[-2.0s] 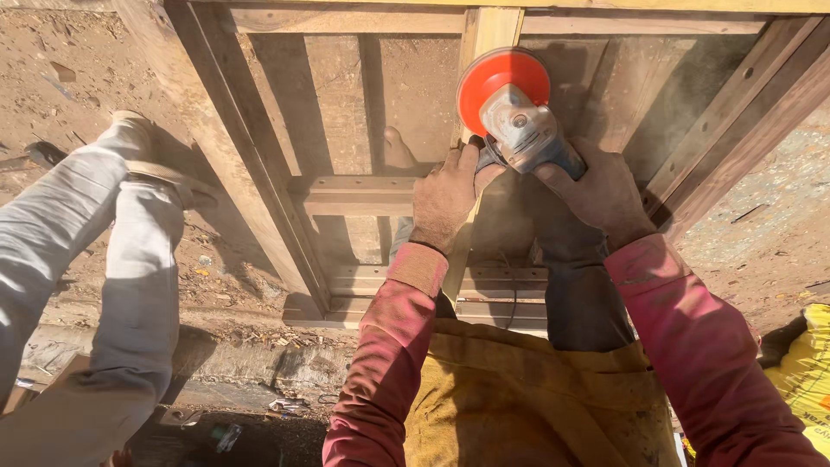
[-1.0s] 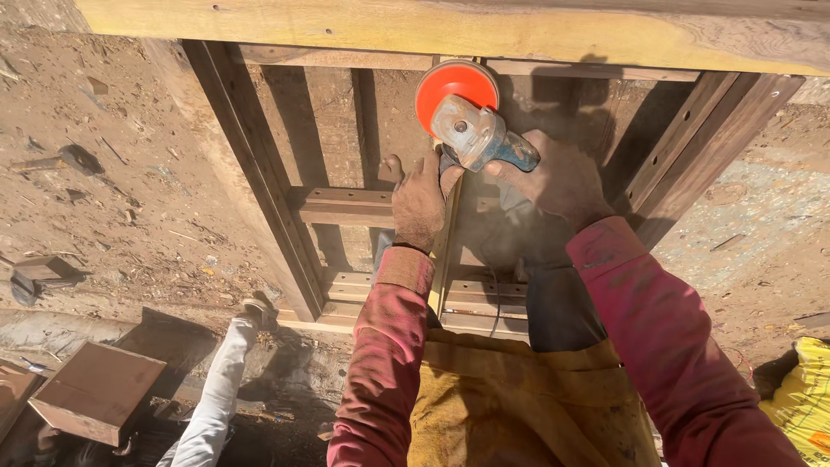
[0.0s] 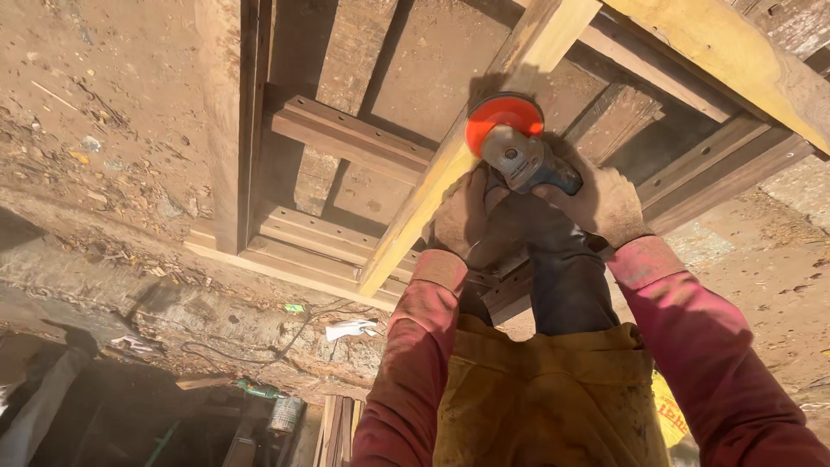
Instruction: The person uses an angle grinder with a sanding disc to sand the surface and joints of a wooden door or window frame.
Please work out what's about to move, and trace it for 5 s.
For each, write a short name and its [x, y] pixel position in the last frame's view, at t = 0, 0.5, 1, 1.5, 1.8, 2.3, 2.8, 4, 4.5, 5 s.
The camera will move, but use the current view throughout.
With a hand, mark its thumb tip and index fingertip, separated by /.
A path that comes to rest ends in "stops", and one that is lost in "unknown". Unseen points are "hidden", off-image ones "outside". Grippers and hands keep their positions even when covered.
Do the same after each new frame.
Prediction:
angle grinder with orange sanding disc: [514, 153] [459, 333] [411, 377] [402, 393] [401, 406] [421, 400] [436, 380] [411, 387] [400, 386] [403, 374]
left hand: [506, 185]/[485, 163] [462, 354]/[455, 345] [425, 401]/[422, 389] [414, 410]/[413, 402] [416, 417]/[415, 410] [439, 414]/[436, 407] [449, 400]/[443, 390] [424, 406]/[423, 399] [412, 398]/[406, 393] [415, 390]/[407, 384]
right hand: [535, 192]/[563, 150] [475, 365]/[500, 329] [424, 414]/[440, 392] [408, 422]/[417, 395] [402, 437]/[411, 404] [420, 435]/[430, 409] [442, 413]/[451, 384] [417, 417]/[431, 387] [404, 413]/[415, 385] [409, 403]/[423, 373]

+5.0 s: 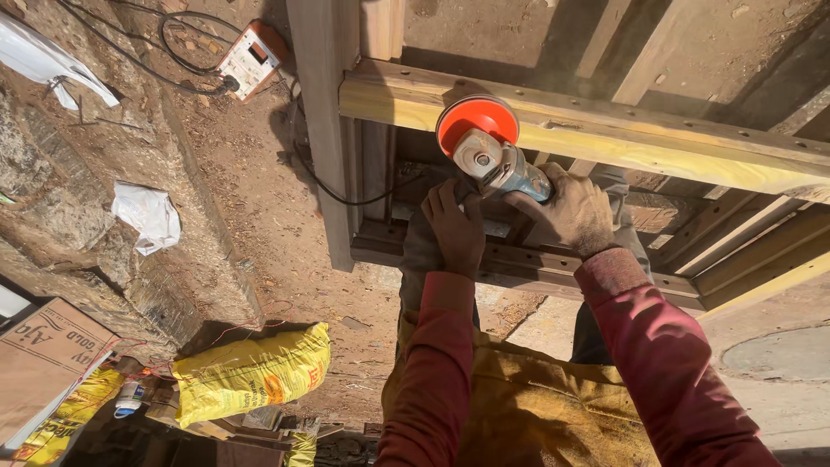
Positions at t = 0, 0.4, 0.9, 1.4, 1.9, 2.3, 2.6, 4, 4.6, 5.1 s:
angle grinder with orange sanding disc: [485, 158] [612, 171] [784, 165] outside outside outside outside outside outside outside
left hand: [475, 193]/[455, 179] [595, 201]/[577, 183] [761, 196]/[745, 172] outside outside outside outside outside outside [818, 158]/[817, 128]
right hand: [508, 201]/[536, 175] [638, 214]/[664, 188] [799, 212]/[793, 192] outside outside outside outside outside outside outside

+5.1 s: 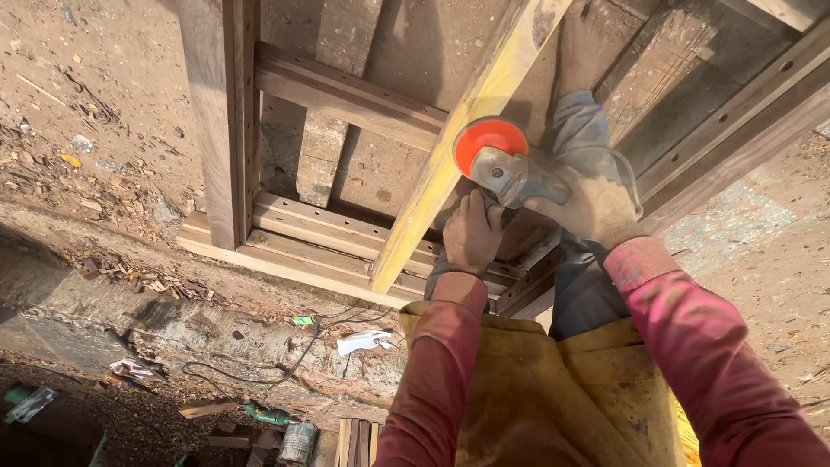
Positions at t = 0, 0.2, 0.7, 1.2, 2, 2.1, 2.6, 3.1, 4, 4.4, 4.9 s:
angle grinder with orange sanding disc: [502, 171] [467, 195] [502, 172] [593, 99] [679, 42] [691, 30] outside [621, 41] [530, 173] [491, 198] [582, 103]
left hand: [497, 208]/[477, 197] [482, 229]/[466, 227] [515, 203]/[494, 202] [597, 142]/[569, 135] [664, 98]/[635, 82] [669, 94]/[640, 74] outside [616, 88]/[588, 73] [536, 208]/[518, 204] [502, 226]/[483, 218] [572, 150]/[542, 134]
right hand: [526, 209]/[551, 173] [496, 228]/[522, 189] [531, 207]/[561, 165] [634, 136]/[662, 94] [726, 79]/[753, 36] [733, 73]/[759, 35] outside/[796, 12] [663, 82]/[688, 68] [561, 206]/[582, 166] [520, 227]/[545, 191] [607, 148]/[629, 121]

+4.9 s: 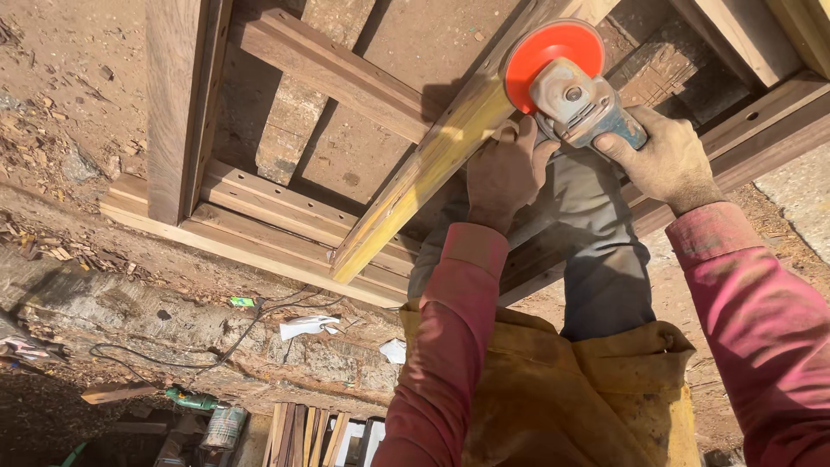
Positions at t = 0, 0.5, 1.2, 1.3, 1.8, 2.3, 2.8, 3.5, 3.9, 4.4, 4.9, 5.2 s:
angle grinder with orange sanding disc: [572, 95] outside outside outside [785, 72] [668, 8] outside [722, 37] [785, 92] [829, 187] [801, 199] [755, 113]
left hand: [558, 143]/[528, 125] [641, 39]/[620, 16] [591, 12]/outside [622, 48]/outside [726, 99]/[716, 66] [630, 48]/[602, 22] [608, 17]/outside [679, 67]/[656, 37] [734, 114]/[723, 83] [790, 189]/[808, 157] [782, 194]/[793, 166] [723, 133]/[713, 101]
right hand: [595, 143]/[617, 119] [695, 47]/[691, 71] outside/[680, 7] [696, 36]/[692, 54] [779, 119]/[749, 120] [681, 62]/[673, 72] [663, 24]/[655, 39] [725, 87]/[720, 93] [783, 136]/[763, 143] [829, 220]/[771, 211] [790, 228]/[743, 226] [760, 165]/[746, 160]

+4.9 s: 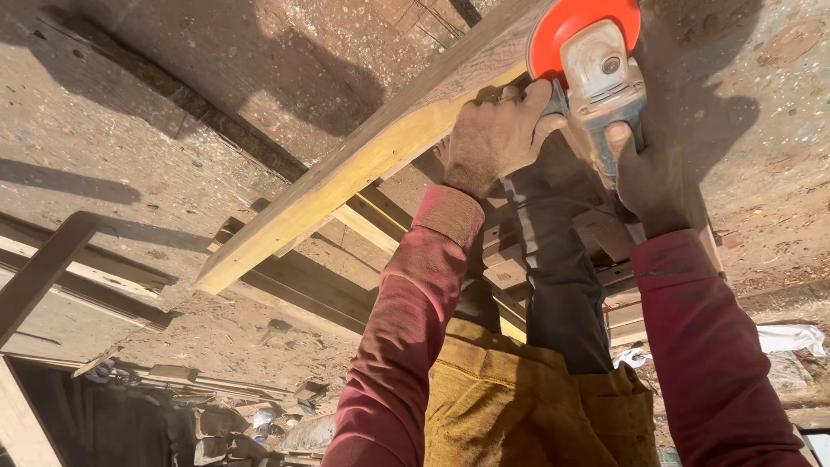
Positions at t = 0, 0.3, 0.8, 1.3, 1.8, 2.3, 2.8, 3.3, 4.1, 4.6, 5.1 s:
angle grinder with orange sanding disc: [604, 69] [415, 162] [337, 204] [529, 101] [588, 99] [484, 102] [547, 62] [605, 92] [620, 175] [640, 218] [585, 112]
left hand: [558, 115]/[530, 88] [416, 197]/[394, 185] [356, 228]/[343, 228] [499, 148]/[475, 120] [549, 139]/[526, 113] [465, 151]/[442, 133] [513, 122]/[491, 91] [568, 131]/[538, 99] [601, 198]/[582, 171] [622, 238]/[611, 211] [568, 148]/[549, 111]
right hand: [613, 123]/[617, 126] [441, 203]/[466, 168] [358, 239]/[392, 202] [536, 155]/[561, 149] [587, 152]/[596, 156] [501, 156]/[526, 144] [556, 122]/[572, 122] [600, 143]/[592, 149] [608, 214]/[610, 207] [623, 251]/[619, 241] [575, 165]/[586, 163]

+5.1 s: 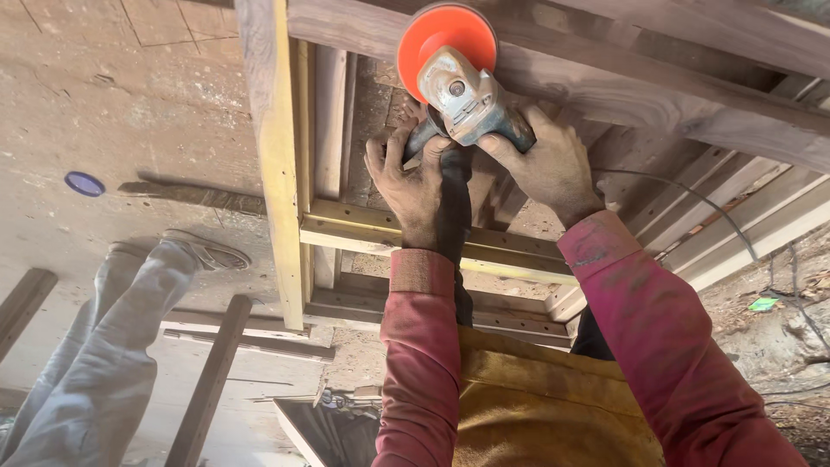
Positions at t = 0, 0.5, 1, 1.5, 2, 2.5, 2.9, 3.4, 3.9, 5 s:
angle grinder with orange sanding disc: [458, 91] [323, 61] [455, 74] [602, 84] [718, 109] [732, 109] [505, 55] [360, 21] [431, 46] [421, 48]
left hand: [454, 137]/[416, 118] [329, 115]/[293, 101] [445, 120]/[412, 102] [584, 126]/[554, 103] [692, 141]/[678, 114] [699, 142]/[680, 112] [491, 109]/[456, 90] [360, 81]/[322, 64] [424, 96]/[390, 78] [418, 109]/[383, 91]
right hand: [480, 143]/[515, 121] [350, 114]/[398, 99] [481, 127]/[508, 100] [610, 135]/[630, 118] [720, 158]/[707, 148] [729, 157]/[710, 148] [525, 112]/[548, 99] [388, 80]/[431, 62] [457, 99]/[488, 90] [453, 100]/[477, 71]

